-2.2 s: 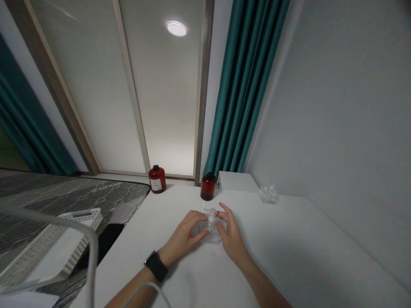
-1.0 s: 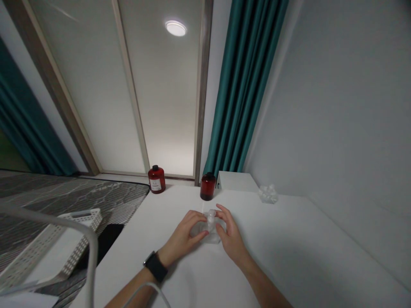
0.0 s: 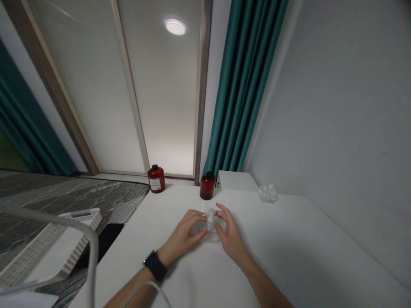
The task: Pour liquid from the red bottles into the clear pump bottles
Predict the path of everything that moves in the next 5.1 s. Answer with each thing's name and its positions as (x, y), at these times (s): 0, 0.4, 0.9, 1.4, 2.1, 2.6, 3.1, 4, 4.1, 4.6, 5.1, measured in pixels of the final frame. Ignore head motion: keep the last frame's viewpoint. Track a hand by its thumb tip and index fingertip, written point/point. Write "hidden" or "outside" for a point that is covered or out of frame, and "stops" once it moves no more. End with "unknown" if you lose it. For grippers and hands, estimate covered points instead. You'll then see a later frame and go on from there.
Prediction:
clear square pump bottle: (209, 229) (208, 229) (206, 228) (207, 227) (210, 232) (209, 224) (212, 212) (222, 196) stops
left hand: (207, 230)/(208, 223) (206, 231)/(208, 224) (205, 234)/(204, 215) (207, 236)/(205, 218) (207, 238)/(208, 215) (205, 230)/(205, 211) (195, 216)/(198, 209) (198, 222)/(202, 220) (197, 222)/(201, 221) (182, 207)/(184, 201) (164, 196)/(153, 187)
right hand: (216, 223)/(216, 205) (213, 223)/(215, 205) (210, 223)/(213, 204) (210, 223)/(214, 203) (215, 217)/(208, 210) (212, 232)/(212, 208) (215, 216)/(215, 199) (224, 206)/(221, 196) (215, 217)/(207, 208) (206, 227)/(195, 225) (201, 235)/(191, 237)

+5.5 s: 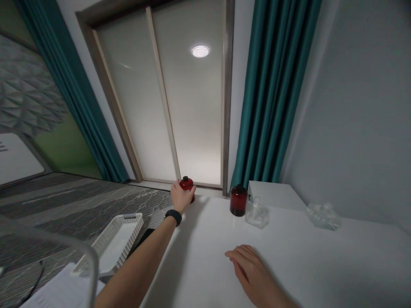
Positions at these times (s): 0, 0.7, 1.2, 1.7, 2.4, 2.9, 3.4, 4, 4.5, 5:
red bottle with white label: (187, 190) (197, 200) (233, 235) (241, 247) (237, 246) (234, 245) (237, 246) (233, 240) stops
clear square pump bottle: (324, 217) (324, 217) (324, 217) (324, 217) (328, 215) (324, 212) (316, 226) (289, 292) (270, 259) (268, 243)
small black bottle cap: (186, 178) (196, 187) (233, 220) (241, 234) (237, 230) (235, 231) (238, 230) (232, 224) stops
white pump head with tube: hidden hidden hidden hidden hidden hidden hidden (272, 256) (262, 235) (261, 227)
left hand: (193, 186)/(180, 179) (202, 198)/(194, 187) (236, 241)/(231, 214) (244, 256)/(239, 225) (236, 247)/(231, 222) (234, 249)/(229, 223) (237, 249)/(233, 222) (235, 243)/(230, 218) (234, 244)/(230, 218) (236, 247)/(232, 220)
right hand: (235, 260)/(223, 259) (236, 260)/(223, 258) (255, 234)/(249, 233) (259, 233)/(252, 229) (328, 215)/(336, 213) (318, 208)/(325, 205) (310, 220)/(314, 216) (281, 290)/(272, 254) (267, 263)/(265, 229) (269, 250)/(275, 222)

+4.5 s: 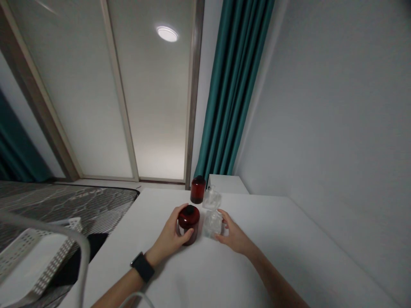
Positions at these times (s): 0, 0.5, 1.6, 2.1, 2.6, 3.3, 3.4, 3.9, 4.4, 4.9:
red bottle with white label: (189, 224) (189, 225) (193, 225) (193, 226) (195, 228) stops
clear square pump bottle: (213, 224) (212, 211) stops
small black bottle cap: (189, 210) (190, 211) (203, 223) (201, 224) (198, 225) (200, 227) (201, 227) (204, 226) (204, 225) (207, 219)
left hand: (191, 227)/(189, 205) (192, 229)/(190, 207) (200, 238)/(199, 213) (197, 237)/(198, 214) (199, 240)/(196, 213) stops
right hand: (216, 237)/(217, 211) (219, 227)/(224, 205) (199, 228)/(199, 224) (202, 233)/(195, 219) (206, 230)/(207, 214) (213, 226)/(208, 214) (212, 228)/(207, 217) (203, 233)/(202, 219) (204, 232)/(202, 220) (209, 226)/(208, 217)

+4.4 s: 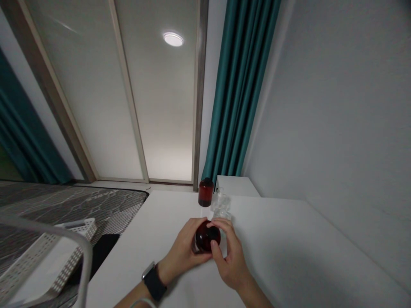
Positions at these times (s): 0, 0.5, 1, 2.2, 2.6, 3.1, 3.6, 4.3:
red bottle with white label: (205, 236) (204, 234) (199, 232) (195, 215) (196, 211) stops
clear square pump bottle: (221, 216) (221, 216) (221, 216) (221, 216) (221, 216) (224, 228) (215, 241) (216, 245)
small black bottle cap: (213, 234) (216, 227) (229, 218) (239, 229) stops
white pump head with tube: (223, 214) (223, 214) (223, 214) (223, 214) (223, 214) (222, 214) (214, 229) hidden
left hand: (210, 250)/(208, 220) (208, 249)/(206, 218) (199, 236)/(196, 212) (185, 217)/(188, 207) (188, 219)/(189, 208) (194, 226)/(201, 219) (199, 234)/(206, 221) (210, 245)/(219, 232)
right hand: (214, 239)/(211, 226) (218, 233)/(217, 223) (231, 222)/(233, 220) (239, 230)/(235, 222) (240, 230)/(237, 218) (224, 228)/(232, 206) (217, 246)/(223, 216) (214, 262)/(216, 221)

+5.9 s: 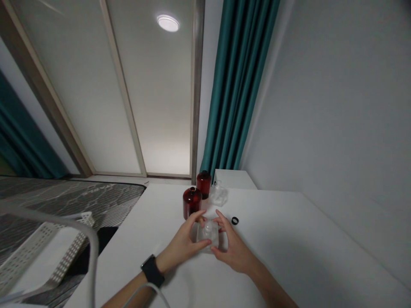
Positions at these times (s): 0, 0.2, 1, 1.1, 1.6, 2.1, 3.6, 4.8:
white pump head with tube: (208, 228) (208, 227) (208, 228) (209, 227) (209, 227) (210, 225) (212, 217) (226, 211)
left hand: (208, 240)/(206, 212) (209, 240)/(209, 216) (210, 241)/(208, 223) (211, 241)/(205, 229) (209, 243)/(206, 223) (208, 243)/(203, 231) (204, 243)/(206, 220) (204, 242)/(207, 221)
right hand: (213, 249)/(216, 212) (213, 249)/(216, 212) (214, 249)/(216, 212) (214, 249)/(216, 212) (214, 248)/(216, 212) (215, 249)/(216, 212) (215, 220)/(208, 212) (224, 214)/(223, 201)

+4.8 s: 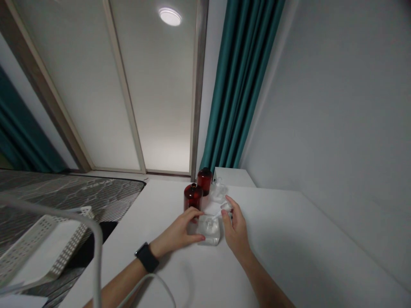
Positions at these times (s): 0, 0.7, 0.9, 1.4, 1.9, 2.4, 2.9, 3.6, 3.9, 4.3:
white pump head with tube: (225, 208) (224, 208) (224, 208) (226, 206) (225, 207) (230, 205) (236, 205) (243, 210) stops
right hand: (224, 211)/(224, 198) (223, 212)/(222, 201) (223, 212)/(222, 202) (224, 211)/(224, 199) (223, 210)/(224, 197) (230, 204)/(231, 195) (236, 201)/(236, 198) (242, 205)/(241, 203) stops

